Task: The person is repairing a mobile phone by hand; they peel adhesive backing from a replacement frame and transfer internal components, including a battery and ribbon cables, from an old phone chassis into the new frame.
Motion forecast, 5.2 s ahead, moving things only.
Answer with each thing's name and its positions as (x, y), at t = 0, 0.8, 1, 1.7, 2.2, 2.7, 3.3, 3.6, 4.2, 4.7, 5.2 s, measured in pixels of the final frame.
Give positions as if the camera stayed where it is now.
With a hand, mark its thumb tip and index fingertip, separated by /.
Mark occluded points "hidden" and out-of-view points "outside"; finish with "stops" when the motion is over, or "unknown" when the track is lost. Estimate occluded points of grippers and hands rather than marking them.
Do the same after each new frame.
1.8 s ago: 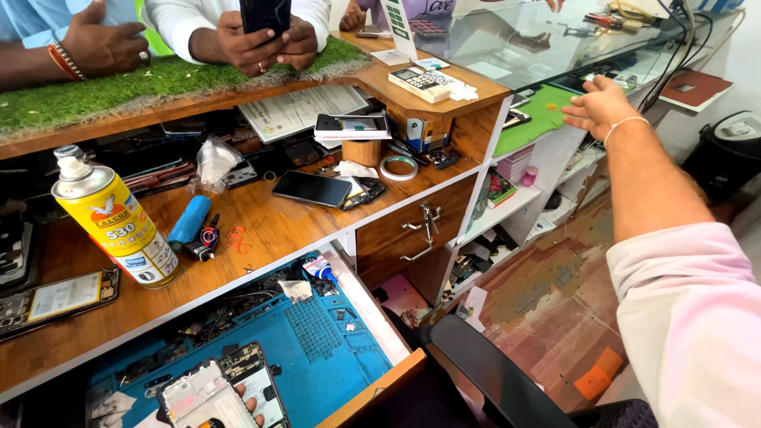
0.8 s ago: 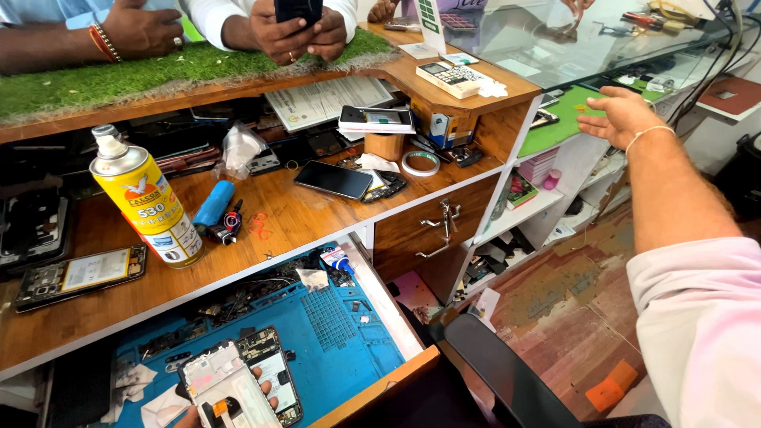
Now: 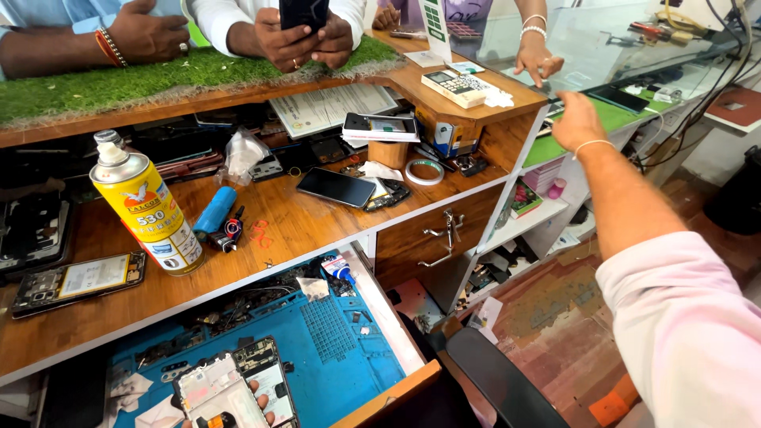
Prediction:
grey phone frame with orange ribbon cable: (222, 407) (226, 409) (266, 395) outside outside outside outside outside outside outside outside
small dark razor blade: hidden hidden hidden (220, 427) outside outside outside outside outside outside outside
left hand: (186, 402)/(243, 364) (219, 371)/(253, 359) (225, 375)/(270, 357) outside/(215, 413) outside outside outside outside outside outside outside
right hand: (556, 116)/(556, 87) (561, 100)/(561, 94) (476, 182)/(476, 174) outside/(222, 412) outside outside outside outside outside outside outside

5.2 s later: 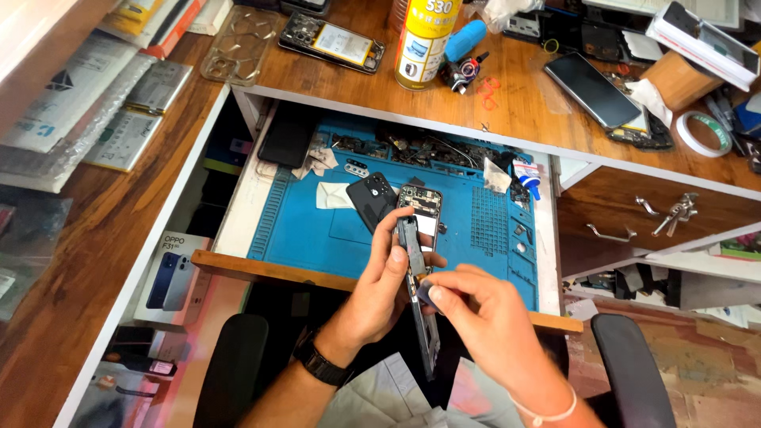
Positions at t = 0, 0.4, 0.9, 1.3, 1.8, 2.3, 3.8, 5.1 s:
small dark razor blade: (426, 292) (427, 294) (427, 293) (427, 288) (427, 285) (424, 280) (422, 277) (426, 274)

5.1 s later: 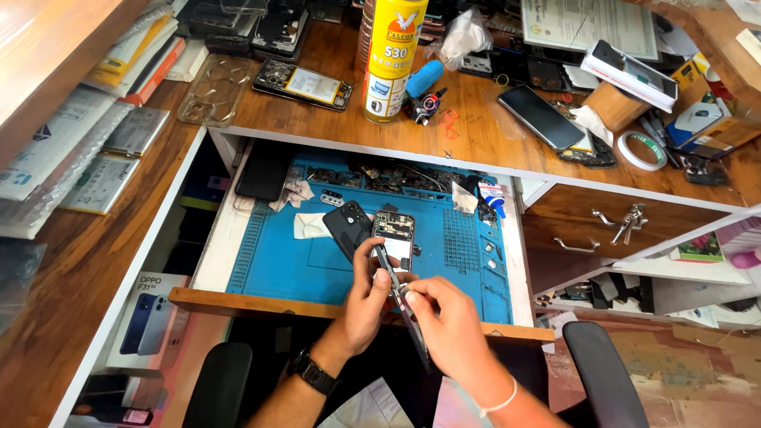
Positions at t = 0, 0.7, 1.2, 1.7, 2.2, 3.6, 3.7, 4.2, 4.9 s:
grey phone frame with orange ribbon cable: (404, 306) (410, 307) (410, 307) (417, 316) (417, 319) (420, 331) stops
small dark razor blade: (404, 291) (411, 294) (407, 296) (411, 291) (411, 291) (426, 311) (438, 297) (409, 296) (408, 299)
left hand: (384, 270)/(383, 240) (385, 271)/(388, 242) (392, 270)/(391, 242) (401, 269)/(399, 248) (402, 270)/(400, 249) (392, 277)/(414, 252) (390, 275)/(418, 250) (383, 276)/(418, 252) (382, 277)/(412, 248)
right hand: (411, 297)/(409, 295) (416, 294)/(411, 293) (414, 306)/(410, 290) (420, 294)/(418, 288) (420, 290)/(419, 288) (436, 316)/(431, 299) (443, 311)/(440, 287) (417, 307)/(419, 282) (416, 306)/(413, 288)

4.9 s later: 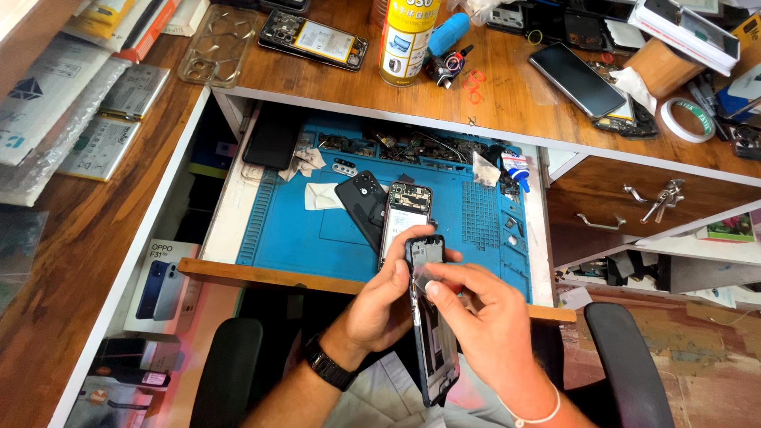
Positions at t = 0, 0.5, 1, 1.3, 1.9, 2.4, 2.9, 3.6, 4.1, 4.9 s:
grey phone frame with orange ribbon cable: (433, 319) (426, 303) (426, 303) (425, 302) (424, 300) (425, 299) (425, 302) (429, 304) stops
left hand: (398, 259)/(431, 228) (399, 255)/(417, 232) (403, 255)/(418, 233) (400, 253)/(415, 230) (403, 255)/(416, 233) stops
right hand: (433, 290)/(430, 271) (426, 277)/(427, 260) (425, 275)/(422, 262) (423, 275)/(426, 257) (424, 274)/(427, 262) (421, 275)/(420, 272) (422, 276)/(423, 274) (424, 277)/(422, 273) (429, 283)/(431, 270) (432, 290)/(434, 275)

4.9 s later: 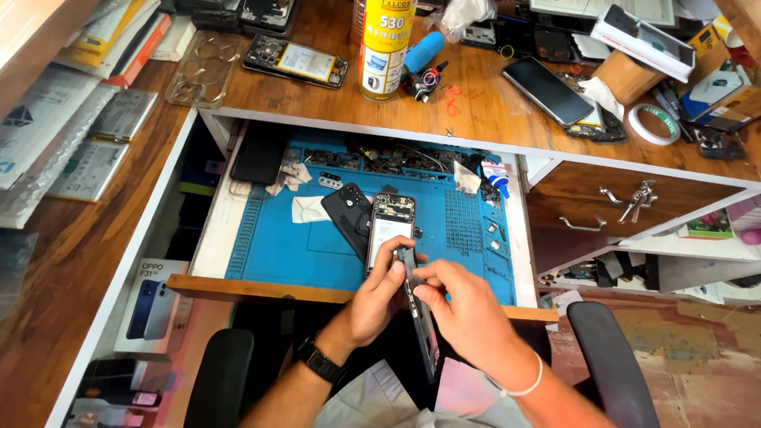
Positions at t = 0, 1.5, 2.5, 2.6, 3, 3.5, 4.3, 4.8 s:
small dark razor blade: (415, 283) (416, 289) (418, 293) (417, 292) (420, 292) (409, 305) (415, 304) (417, 279)
right hand: (419, 293)/(420, 279) (420, 297)/(423, 282) (419, 302)/(423, 281) (418, 304)/(422, 280) (424, 298)/(422, 281) (416, 314)/(415, 295) (418, 316)/(419, 294) (423, 292)/(423, 283)

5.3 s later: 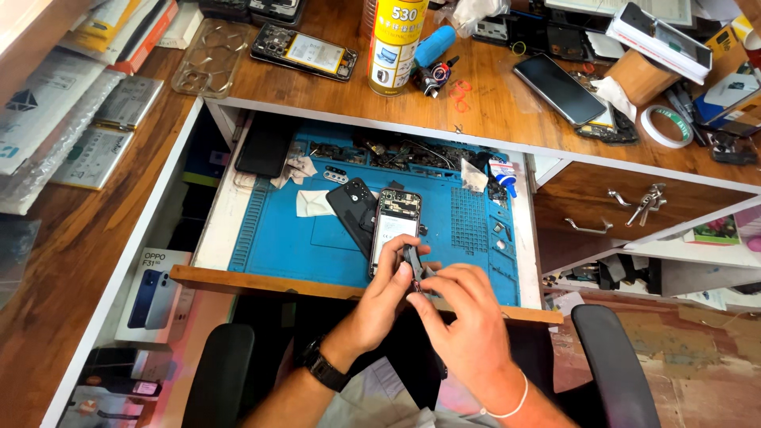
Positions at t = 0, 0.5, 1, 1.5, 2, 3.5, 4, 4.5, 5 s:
grey phone frame with orange ribbon cable: (424, 303) (430, 302) (427, 301) (426, 301) (427, 302) (429, 305) (424, 303) (415, 324) (413, 328)
left hand: (405, 264)/(418, 242) (413, 268)/(421, 245) (417, 272)/(419, 247) (416, 274)/(416, 250) (417, 274)/(416, 251) (409, 276)/(420, 248) (390, 271)/(411, 244) (385, 259)/(421, 242) (388, 262)/(425, 245)
right hand: (410, 302)/(426, 284) (427, 292)/(433, 285) (430, 291)/(437, 288) (430, 291)/(435, 289) (431, 292)/(436, 290) (434, 293)/(439, 292) (417, 302)/(423, 294) (436, 286)/(437, 271) (419, 286)/(418, 272)

